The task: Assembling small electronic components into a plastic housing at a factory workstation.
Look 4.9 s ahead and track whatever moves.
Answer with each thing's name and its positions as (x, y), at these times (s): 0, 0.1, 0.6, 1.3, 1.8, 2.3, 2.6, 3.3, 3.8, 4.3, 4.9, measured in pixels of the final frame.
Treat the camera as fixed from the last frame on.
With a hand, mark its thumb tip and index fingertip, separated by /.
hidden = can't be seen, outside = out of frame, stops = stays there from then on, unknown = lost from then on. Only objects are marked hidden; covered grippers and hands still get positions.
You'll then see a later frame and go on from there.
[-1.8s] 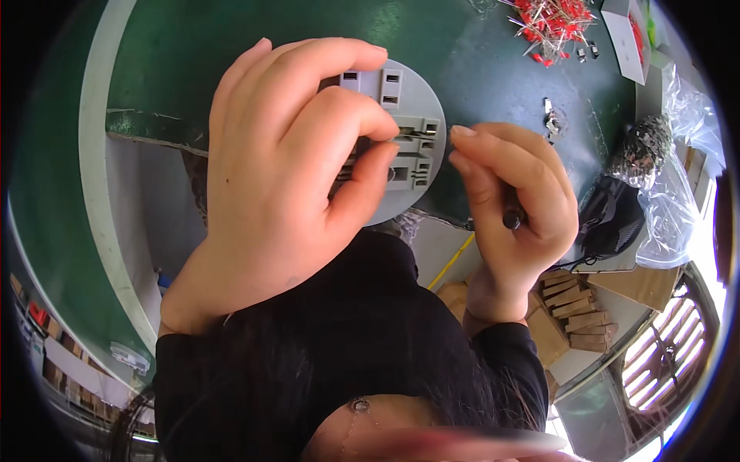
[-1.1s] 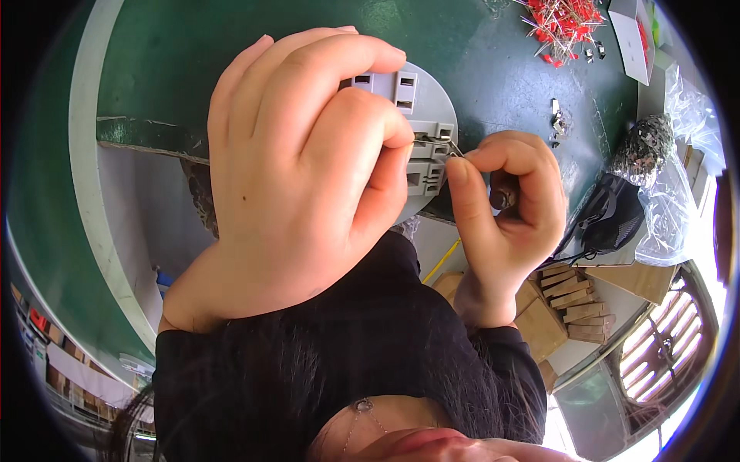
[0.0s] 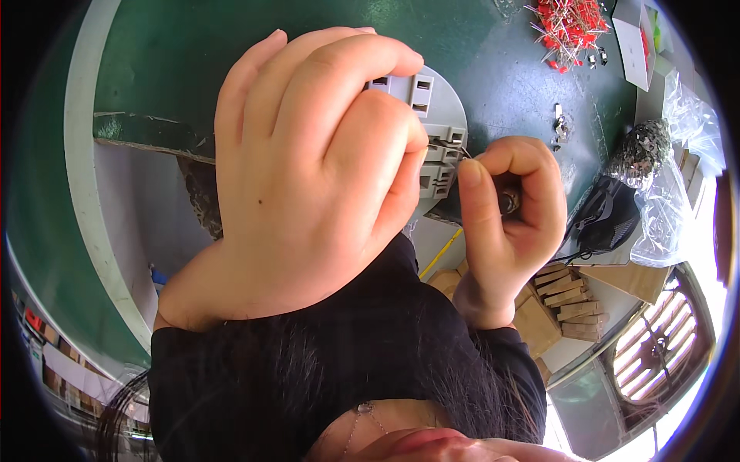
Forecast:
round gray plastic housing: (432, 150) (432, 150) (432, 150) (432, 150) (432, 150) (415, 119) (402, 104) (58, 242) hidden hidden hidden
small dark screwdriver: (508, 200) (506, 198) (467, 217) (557, 209) (508, 200) (505, 171) (477, 145) (582, 204) (590, 223) (556, 202) (480, 249)
small metal clip: (465, 152) (463, 151) (441, 143) (453, 143) (453, 143) (453, 143) (453, 143) hidden hidden hidden hidden
small metal clip: hidden hidden hidden (551, 166) (551, 166) (551, 166) (551, 166) (551, 166) (551, 166) (554, 149) (452, 171)
left hand: (375, 136)/(389, 131) (375, 136)/(389, 131) (370, 141)/(383, 134) (375, 133)/(391, 129) (376, 133)/(389, 131) (360, 227)/(418, 145) (348, 214)/(404, 136) unknown
right hand: (452, 163)/(482, 165) (449, 164)/(479, 164) (486, 165)/(471, 151) (509, 326)/(503, 281) (631, 415)/(570, 343) (678, 359)/(582, 287) unknown

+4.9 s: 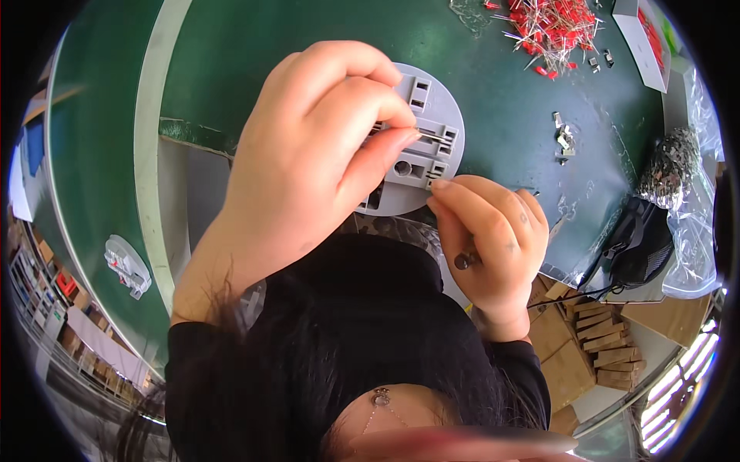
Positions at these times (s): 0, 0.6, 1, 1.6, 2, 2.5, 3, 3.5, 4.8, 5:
round gray plastic housing: (407, 148) (418, 152) (422, 152) (452, 131) (449, 131) (451, 127) (445, 129) (445, 128) (406, 152) (403, 154)
small dark screwdriver: (465, 260) (515, 246) (519, 232) (518, 230) (516, 229) (515, 227) (513, 229) (511, 230) (578, 210) (583, 224)
small metal clip: (432, 185) (485, 175) (470, 163) (474, 154) (470, 156) (469, 153) (468, 154) (467, 153) hidden hidden
red LED with wire legs: (425, 133) (432, 137) (429, 140) hidden hidden hidden hidden hidden (415, 143) (411, 144)
left hand: (387, 136)/(392, 122) (394, 137)/(401, 125) (389, 139)/(399, 125) (398, 137)/(410, 130) (397, 137)/(408, 128) (398, 136)/(408, 131) (392, 135)/(399, 131) (394, 136)/(396, 135) (372, 135)/(380, 136) (367, 135)/(375, 136)
right hand: (436, 200)/(444, 188) (477, 180)/(492, 164) (471, 169)/(487, 154) (489, 174)/(486, 148) (489, 163)/(488, 149) (489, 162)/(489, 147) (480, 163)/(490, 152) (479, 161)/(486, 150) (568, 167)/(574, 162) (563, 171)/(565, 167)

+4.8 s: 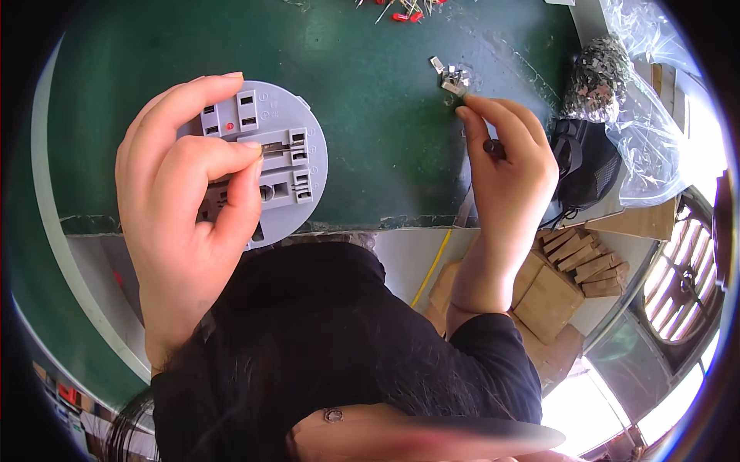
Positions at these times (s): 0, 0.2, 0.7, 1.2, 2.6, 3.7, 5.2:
round gray plastic housing: (264, 165) (260, 169) (285, 163) (286, 160) (286, 160) (286, 160) (125, 219)
small dark screwdriver: (494, 149) (501, 164) (415, 220) (415, 217) (390, 204) (380, 241) (484, 165)
small metal clip: hidden hidden hidden (348, 154) (335, 161) (323, 143) hidden
red LED with wire legs: (274, 149) (269, 153) (290, 153) (289, 155) (287, 155) hidden hidden
left hand: (230, 159)/(232, 159) (226, 161)/(227, 162) (246, 161)/(241, 160) (245, 161)/(239, 161) (248, 163)/(240, 156) (249, 160)/(241, 158) (193, 247)/(88, 192)
right hand: (469, 108)/(474, 100) (460, 114)/(461, 109) (344, 162)/(333, 138) (354, 158)/(334, 134) (337, 169)/(347, 161) (364, 174)/(327, 162) (675, 330)/(595, 323)

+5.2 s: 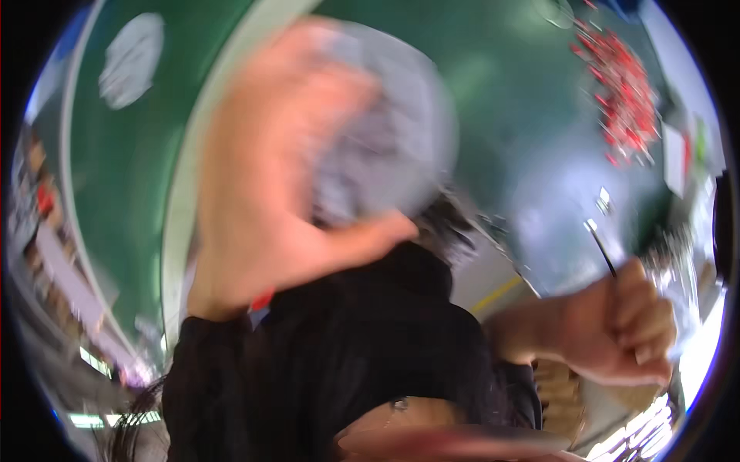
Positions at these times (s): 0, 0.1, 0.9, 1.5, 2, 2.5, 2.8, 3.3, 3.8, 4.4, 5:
round gray plastic housing: (370, 127) (167, 136) hidden hidden hidden hidden hidden hidden hidden hidden hidden
round gray plastic housing: (131, 60) (131, 60) (131, 60) (131, 60) (131, 60) (131, 60) (131, 60) (131, 60) (454, 172) (465, 186) (461, 181)
small dark screwdriver: (606, 256) (601, 259) (593, 288) (606, 277) (582, 260) (583, 252) (579, 268) (570, 273) (561, 283) (575, 250) (571, 281)
small metal clip: (591, 225) (591, 225) (591, 225) (591, 225) (589, 223) (591, 217) (593, 228) hidden hidden hidden (571, 219)
red LED with wire legs: hidden hidden hidden hidden hidden hidden (591, 189) (548, 174) (516, 190) (529, 196) (514, 190)
red LED with wire legs: hidden hidden hidden hidden hidden hidden hidden (545, 174) (515, 195) (574, 180) (574, 180)
left hand: (378, 194)/(391, 77) (232, 172)/(138, 119) (496, 190)/(571, 177) (593, 165)/(601, 160) (603, 169)/(609, 164) (616, 134)/(633, 132) (594, 159)/(611, 161) (493, 149)/(522, 144) (479, 162)/(502, 165) (492, 166)/(518, 167) (472, 170)/(494, 169)
right hand: (665, 372)/(627, 360) (666, 354)/(628, 349) (622, 357)/(591, 339) (610, 292)/(597, 299) (578, 226)/(583, 225) (583, 222)/(589, 216) (577, 223)/(588, 210) (548, 222)/(567, 217) (545, 230)/(561, 225) (560, 203)/(575, 191) (546, 225)/(569, 225)

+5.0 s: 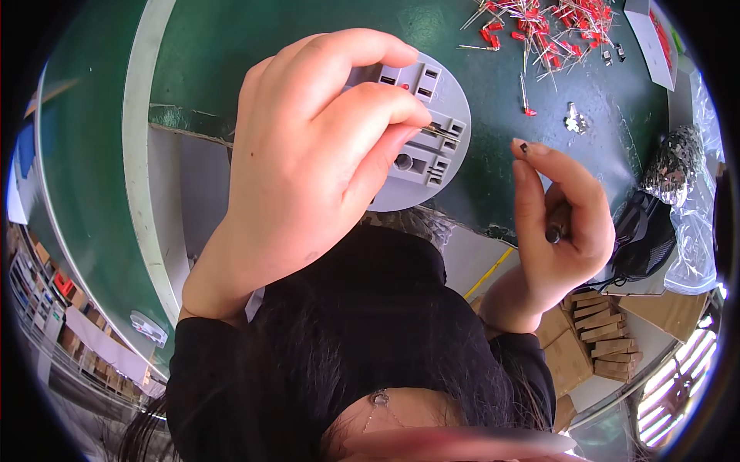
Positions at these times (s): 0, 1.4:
round gray plastic housing: (419, 141) (446, 121)
small dark screwdriver: (555, 230) (527, 221)
small metal clip: (524, 148) (475, 141)
right hand: (511, 166)/(533, 159) (492, 154)/(494, 138)

